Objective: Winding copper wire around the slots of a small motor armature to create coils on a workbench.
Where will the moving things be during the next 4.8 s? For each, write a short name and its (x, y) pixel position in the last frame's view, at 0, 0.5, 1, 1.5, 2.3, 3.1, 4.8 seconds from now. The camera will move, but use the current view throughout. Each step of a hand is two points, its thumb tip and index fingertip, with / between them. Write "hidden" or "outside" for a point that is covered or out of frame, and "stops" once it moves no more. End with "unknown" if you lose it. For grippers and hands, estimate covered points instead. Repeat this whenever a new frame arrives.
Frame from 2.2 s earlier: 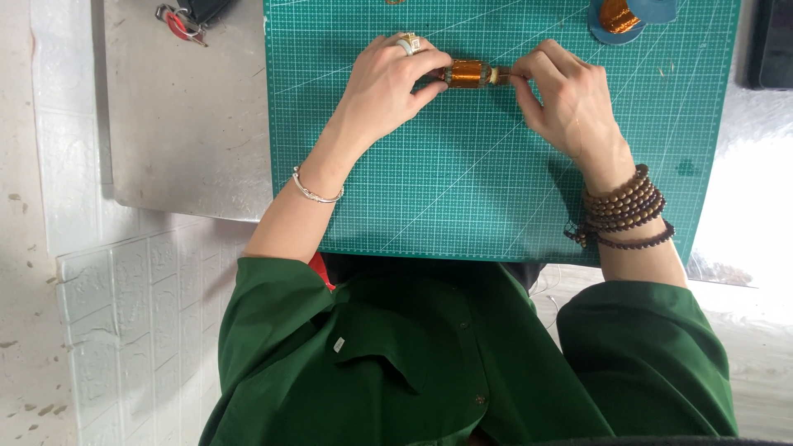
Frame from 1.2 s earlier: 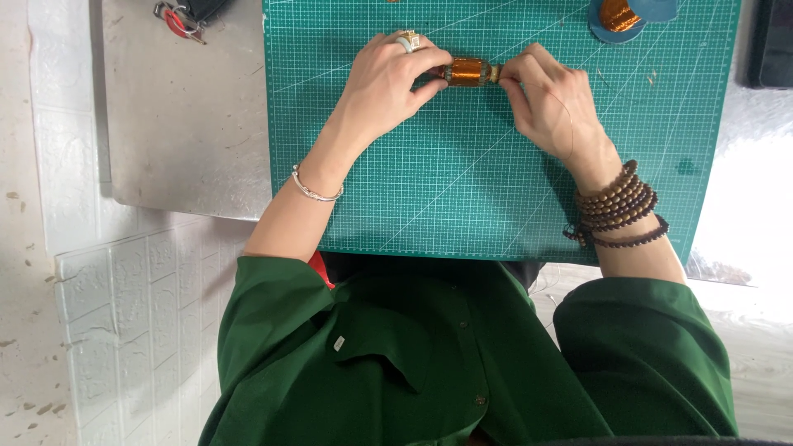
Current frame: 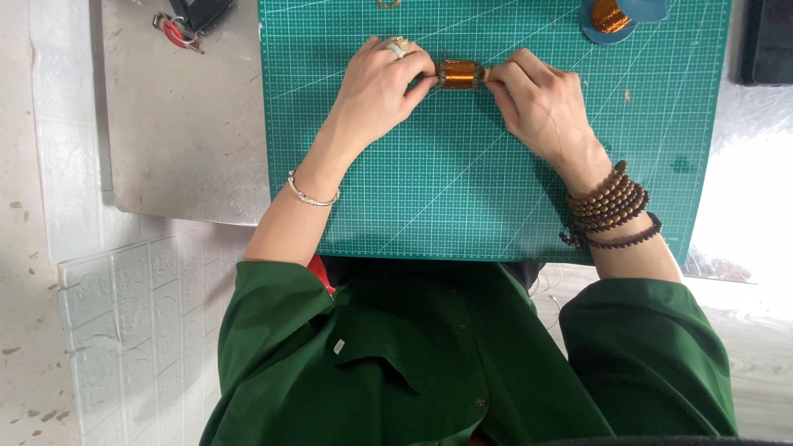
thin copper wire strand: hidden (529, 76) (526, 73) (524, 74) (403, 59) (388, 38) (347, 37)
left hand: (433, 74)/(427, 73) (421, 76)/(414, 79) (427, 82)/(418, 75) (421, 75)/(412, 78) (369, 54)/(360, 56) (324, 11)/(319, 20) outside
right hand: (492, 74)/(497, 79) (548, 46)/(555, 70) (543, 49)/(556, 74) (542, 52)/(555, 59) (566, 44)/(561, 43) (597, 28)/(604, 44) unknown

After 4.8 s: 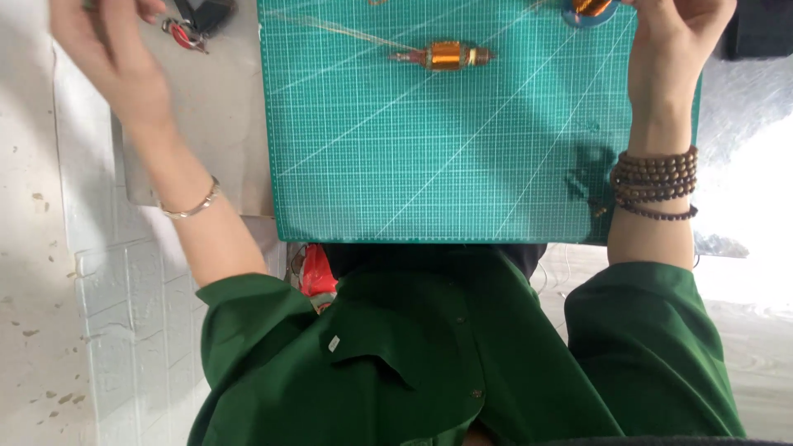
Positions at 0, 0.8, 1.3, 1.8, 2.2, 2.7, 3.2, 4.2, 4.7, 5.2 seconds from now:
thin copper wire strand: (335, 28) hidden hidden hidden (488, 47) (464, 46) (477, 46) stops

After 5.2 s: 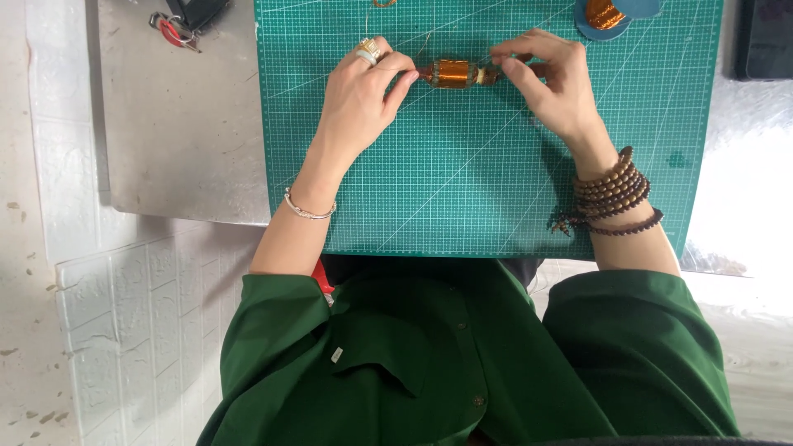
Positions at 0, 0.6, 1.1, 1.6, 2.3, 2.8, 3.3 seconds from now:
thin copper wire strand: (488, 59) (488, 65) (497, 69) (542, 94) (492, 81) (497, 85) (496, 75)
right hand: (501, 56)/(491, 54) (503, 74)/(488, 58) (526, 53)/(497, 79) (489, 74)/(492, 74) (480, 79)/(475, 73) (494, 79)/(504, 100) (502, 76)/(493, 73)

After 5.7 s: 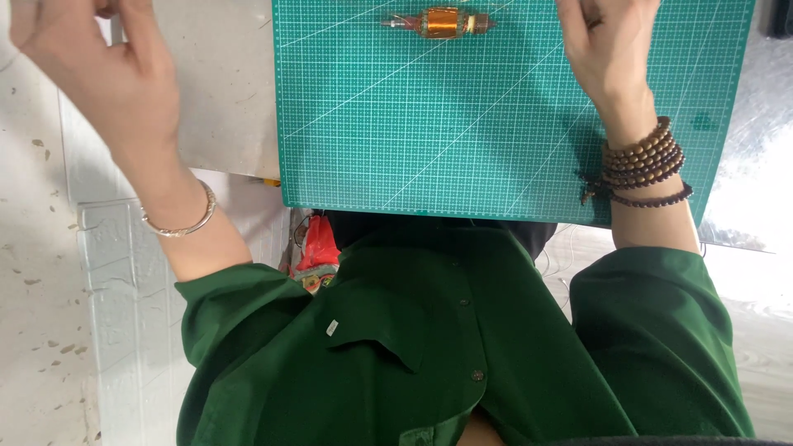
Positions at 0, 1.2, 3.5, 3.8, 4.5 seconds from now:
copper-wound motor armature: (441, 22) (441, 22) hidden hidden (486, 9)
thin copper wire strand: (353, 17) (502, 33) hidden hidden (456, 22)
right hand: outside/(594, 29) (537, 13)/(537, 8) unknown

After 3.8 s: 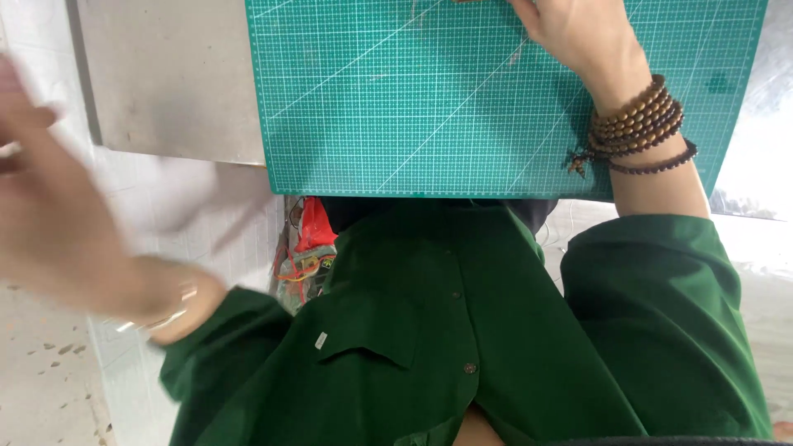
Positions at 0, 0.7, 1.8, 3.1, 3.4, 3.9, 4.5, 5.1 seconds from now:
thin copper wire strand: hidden outside (443, 2) outside (456, 12) (231, 54) (310, 42) (395, 29)
left hand: (28, 130)/(65, 123) outside (464, 9)/(436, 5) (430, 2)/(402, 46) outside outside/(433, 8) outside/(425, 2) (372, 55)/(390, 63)

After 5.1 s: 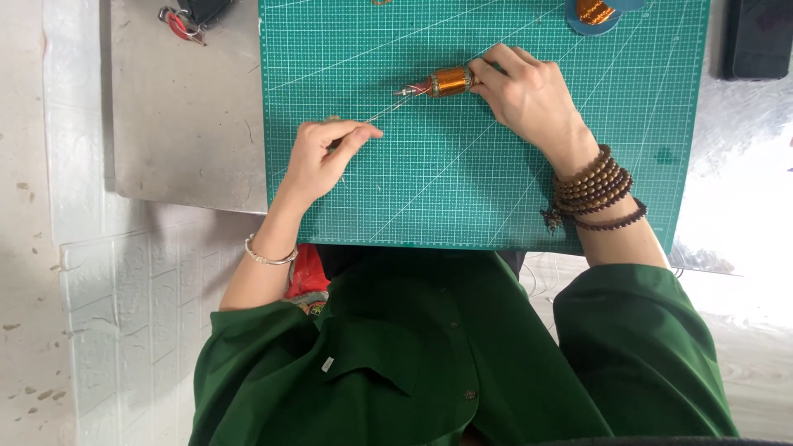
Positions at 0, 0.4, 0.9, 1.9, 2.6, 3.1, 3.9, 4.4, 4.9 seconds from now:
thin copper wire strand: (388, 110) (346, 130) (289, 164) (423, 205) (424, 218) (442, 174) (498, 79) (502, 85) (533, 63)
left hand: (368, 130)/(383, 136) (296, 141)/(286, 176) (271, 197)/(281, 194) (450, 255)/(448, 256) (441, 230)/(434, 234) (410, 241)/(403, 257) (413, 99)/(408, 63) (435, 85)/(438, 72) (436, 80)/(437, 74)
right hand: (473, 78)/(477, 70) (472, 77)/(476, 67) (467, 77)/(471, 62) (421, 163)/(403, 179) (428, 221)/(414, 221) (478, 123)/(476, 148) (502, 80)/(494, 107) (512, 85)/(508, 92) (550, 54)/(551, 66)

